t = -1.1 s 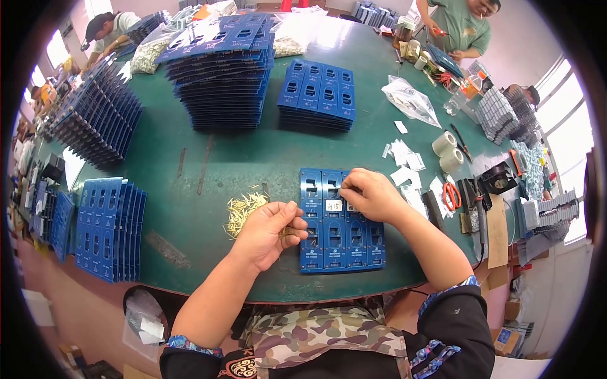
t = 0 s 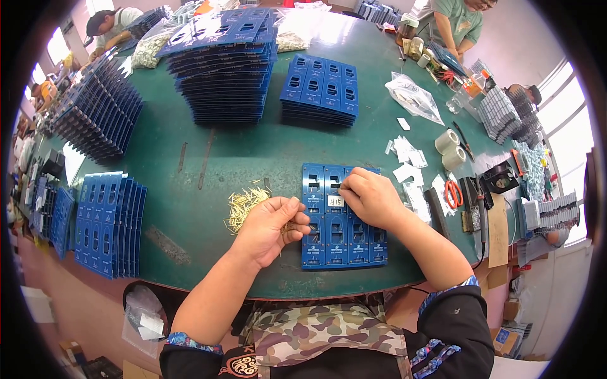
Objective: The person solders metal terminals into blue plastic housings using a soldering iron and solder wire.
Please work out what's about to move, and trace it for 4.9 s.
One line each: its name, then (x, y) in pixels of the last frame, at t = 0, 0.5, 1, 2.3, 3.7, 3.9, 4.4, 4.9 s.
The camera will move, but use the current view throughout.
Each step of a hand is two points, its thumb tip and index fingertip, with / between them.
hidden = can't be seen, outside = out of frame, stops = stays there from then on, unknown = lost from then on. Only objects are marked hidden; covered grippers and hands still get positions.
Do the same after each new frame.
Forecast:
right hand: (343, 193)/(347, 190) (346, 199)/(344, 193) (329, 205)/(323, 183) (342, 187)/(344, 185) (350, 199)/(345, 194) (345, 197)/(340, 190) (307, 209)/(307, 203) (346, 169)/(347, 171)

